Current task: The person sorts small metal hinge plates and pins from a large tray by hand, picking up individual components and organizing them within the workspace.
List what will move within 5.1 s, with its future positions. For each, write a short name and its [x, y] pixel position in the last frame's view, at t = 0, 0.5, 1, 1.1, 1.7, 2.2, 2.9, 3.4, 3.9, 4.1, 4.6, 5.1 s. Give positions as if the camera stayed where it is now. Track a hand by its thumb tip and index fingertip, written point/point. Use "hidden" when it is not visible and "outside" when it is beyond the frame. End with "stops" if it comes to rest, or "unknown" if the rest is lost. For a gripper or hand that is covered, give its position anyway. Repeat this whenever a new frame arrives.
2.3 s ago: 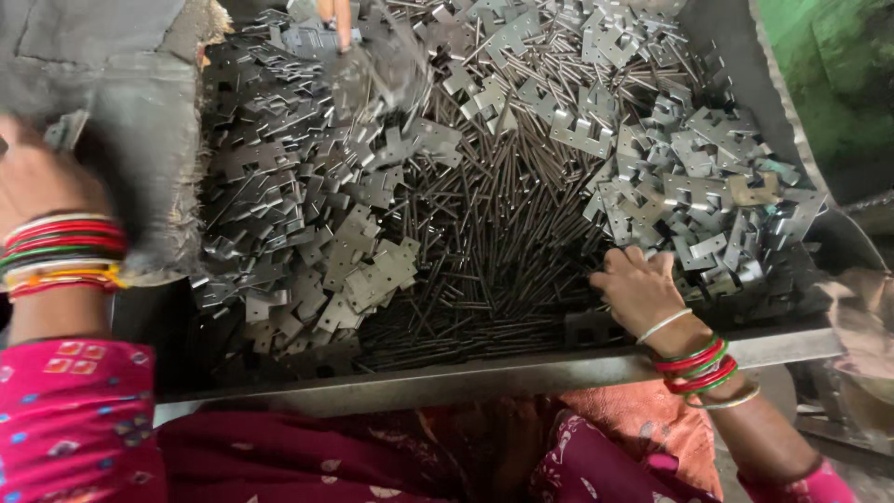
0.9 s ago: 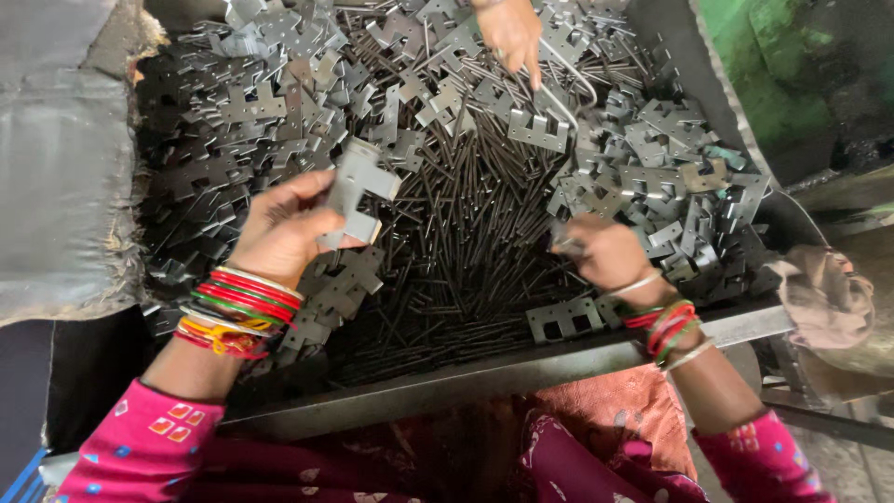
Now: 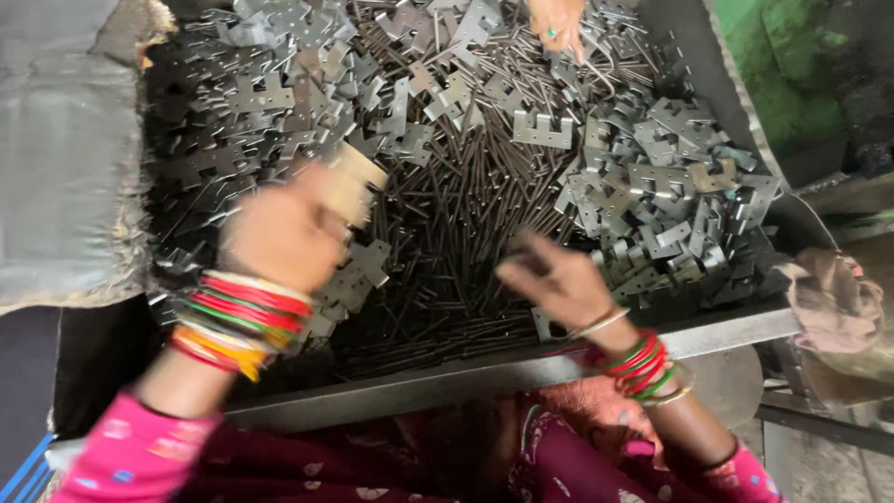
two-tab steel hinge plate: [356, 277] [356, 277] [371, 262] [372, 263] [398, 244] [360, 203] [151, 115] outside outside outside outside hidden
three-tab steel hinge plate: hidden hidden [659, 230] [629, 258] [562, 251] [641, 248] [147, 116] outside stops
two-tab steel hinge plate: hidden hidden hidden hidden hidden hidden [348, 284] [348, 284] [376, 253] [376, 256] [347, 223] [458, 297]
greenish three-tab hinge plate: hidden hidden hidden hidden [490, 345] [490, 345] [467, 360] [520, 310] [586, 249] [498, 260] [489, 278] [478, 283]
left hand: [316, 216]/[303, 212] [79, 141]/[52, 141] [355, 263]/[353, 253] [353, 265]/[349, 249] [337, 175]/[384, 228] [361, 196]/[368, 187] [158, 180]/[145, 156] [213, 169]/[175, 161] [369, 282]/[355, 262] [363, 276]/[355, 260] [341, 211]/[351, 214] [466, 322]/[456, 277]
right hand: [512, 270]/[519, 234] [588, 259]/[612, 253] [705, 199]/[632, 215] [631, 220]/[593, 230] [569, 270]/[579, 255] [645, 208]/[625, 219] [486, 359]/[472, 342] [482, 341]/[481, 329] [629, 212]/[562, 224] [486, 276]/[486, 270] [476, 291]/[478, 279] [480, 273]/[466, 263]

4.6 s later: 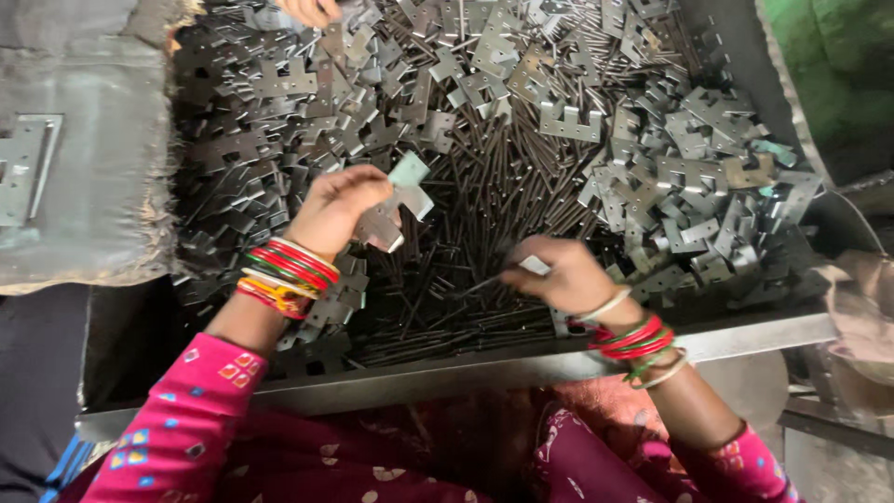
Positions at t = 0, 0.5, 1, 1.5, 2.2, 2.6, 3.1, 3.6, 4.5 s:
two-tab steel hinge plate: [395, 203] [499, 282] [99, 87] [77, 96] [16, 154] [16, 154] hidden hidden hidden
greenish three-tab hinge plate: [531, 265] [520, 269] [94, 88] [74, 96] [41, 148] [41, 148] hidden hidden hidden
two-tab steel hinge plate: hidden hidden hidden hidden [357, 222] [393, 214] [390, 204] [449, 252] outside
three-tab steel hinge plate: hidden hidden hidden hidden [607, 249] [461, 296] [600, 242] [449, 252] outside
left hand: [388, 191]/[396, 195] [504, 308]/[496, 263] [112, 145]/[98, 134] [131, 114]/[74, 95] [343, 233]/[332, 222] [385, 225]/[369, 216] [379, 198]/[388, 195] [441, 273]/[438, 238] [345, 194]/[320, 182]
right hand: [514, 278]/[517, 267] [520, 261]/[505, 250] [553, 332]/[561, 292] [559, 325]/[557, 291] [617, 244]/[592, 236] [475, 305]/[470, 292] [589, 224]/[571, 224] [486, 297]/[476, 270] [611, 281]/[611, 275]

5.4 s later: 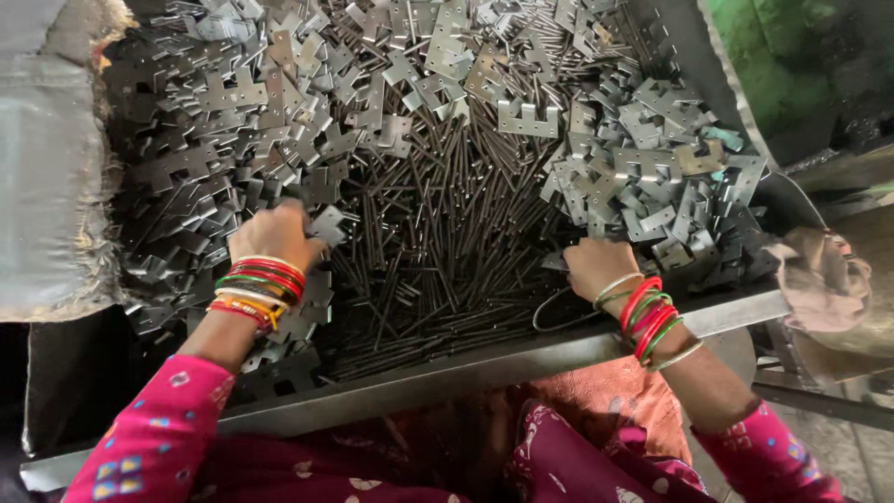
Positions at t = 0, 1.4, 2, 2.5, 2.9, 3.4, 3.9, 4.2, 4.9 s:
two-tab steel hinge plate: [324, 226] [103, 92] outside hidden hidden hidden hidden hidden hidden
three-tab steel hinge plate: [556, 261] [103, 92] outside hidden hidden hidden hidden hidden hidden
two-tab steel hinge plate: hidden hidden hidden hidden [343, 269] [330, 234] [427, 257] [417, 266] [229, 133]
three-tab steel hinge plate: hidden hidden [606, 230] [690, 224] [517, 262] [607, 235] [496, 248] [417, 266] [232, 132]
left hand: [323, 240]/[295, 225] [95, 161]/[80, 118] outside [299, 287]/[295, 284] [333, 276]/[321, 267] [325, 225]/[330, 224] [420, 279]/[414, 257] [401, 284]/[407, 254] [213, 196]/[206, 157]
right hand: [570, 273]/[577, 264] [616, 295]/[614, 272] [654, 214]/[653, 196] [696, 214]/[674, 215] [514, 275]/[526, 265] [580, 247]/[581, 232] [488, 241]/[467, 252] [484, 299]/[485, 264] [597, 254]/[609, 238]

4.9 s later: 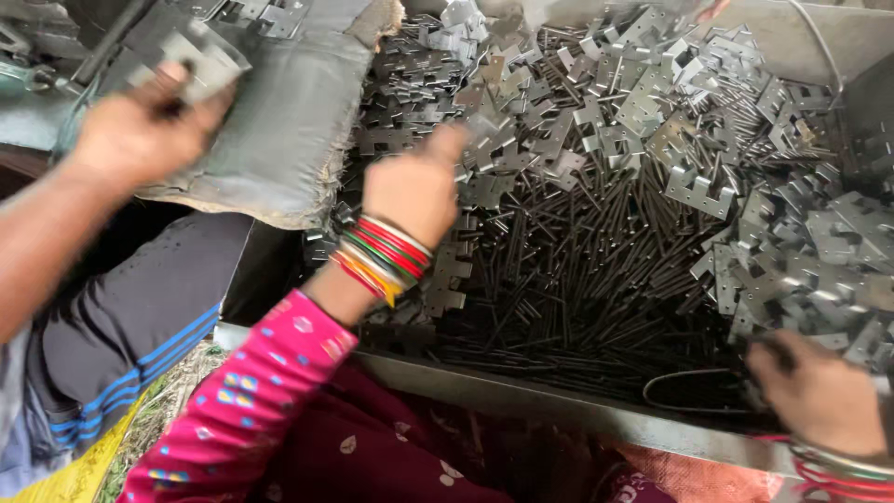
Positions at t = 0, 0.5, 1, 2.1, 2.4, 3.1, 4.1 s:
two-tab steel hinge plate: [482, 133] [246, 120] [246, 120] hidden hidden hidden hidden
three-tab steel hinge plate: [482, 133] [254, 120] [254, 120] hidden hidden hidden hidden
two-tab steel hinge plate: [447, 284] [447, 284] hidden [538, 221] [570, 307] [281, 72] [251, 115]
three-tab steel hinge plate: hidden [714, 340] [884, 374] [733, 333] [590, 299] [281, 72] [268, 115]
left hand: [432, 176]/[445, 145] [344, 114]/[326, 72] [456, 266]/[455, 267] [534, 216]/[537, 221] [565, 336]/[566, 292] [277, 103]/[262, 79] [475, 283]/[471, 278]
right hand: [750, 357]/[768, 347] [778, 340]/[774, 317] [882, 362]/[884, 345] [733, 295]/[711, 291] [589, 325]/[588, 282] [765, 398]/[800, 399] [596, 328]/[603, 321]

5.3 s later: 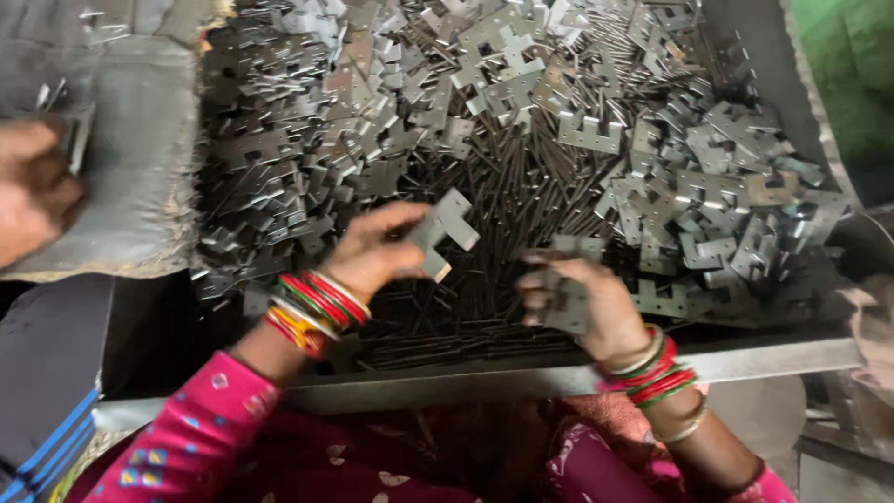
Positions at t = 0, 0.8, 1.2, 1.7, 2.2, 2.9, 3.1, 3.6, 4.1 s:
two-tab steel hinge plate: [441, 233] [466, 262] [387, 172] [44, 122] [36, 162] [36, 162] [36, 162] hidden hidden
three-tab steel hinge plate: [570, 284] [466, 262] [389, 172] [45, 122] [50, 161] [50, 161] [50, 161] hidden hidden
brownish two-tab hinge plate: hidden hidden hidden hidden hidden [362, 194] [386, 220] [488, 271] [315, 129]
three-tab steel hinge plate: hidden hidden [592, 285] [498, 316] [499, 322] [622, 247] [598, 278] [497, 263] [312, 130]
left hand: [426, 257]/[435, 219] [453, 275]/[466, 255] [370, 210]/[379, 171] [70, 148]/[45, 129] [373, 245]/[371, 246] [331, 151]/[360, 183] [385, 193]/[378, 174] [475, 295]/[475, 269] [290, 166]/[293, 123]
right hand: [561, 263]/[529, 261] [627, 313]/[634, 284] [580, 301]/[559, 274] [516, 336]/[509, 313] [523, 333]/[511, 316] [628, 224]/[609, 225] [584, 253]/[564, 246] [496, 288]/[485, 258] [668, 257]/[688, 248]

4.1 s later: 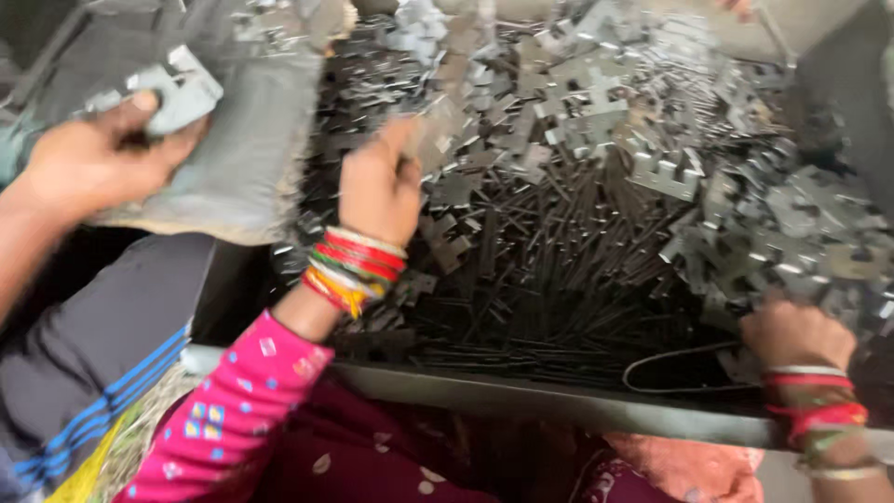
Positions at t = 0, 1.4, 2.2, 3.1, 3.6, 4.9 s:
brownish two-tab hinge plate: [436, 133] [208, 132] stops
three-tab steel hinge plate: [436, 133] [220, 128] stops
two-tab steel hinge plate: hidden [502, 233] [515, 255] [209, 94] [158, 132] [158, 132]
three-tab steel hinge plate: hidden [507, 292] [629, 293] [209, 94] [166, 128] [166, 128]
three-tab steel hinge plate: hidden hidden hidden hidden [721, 278] [671, 291]
left hand: [404, 161]/[417, 125] [495, 207]/[507, 187] [523, 243]/[514, 239] [219, 111]/[202, 72] [456, 268]/[457, 263] [477, 216]/[494, 169]
right hand: [746, 318]/[770, 313] [516, 304]/[524, 300] [626, 269]/[599, 267] [677, 316]/[713, 301] [790, 311]/[778, 304] [679, 261]/[656, 264]

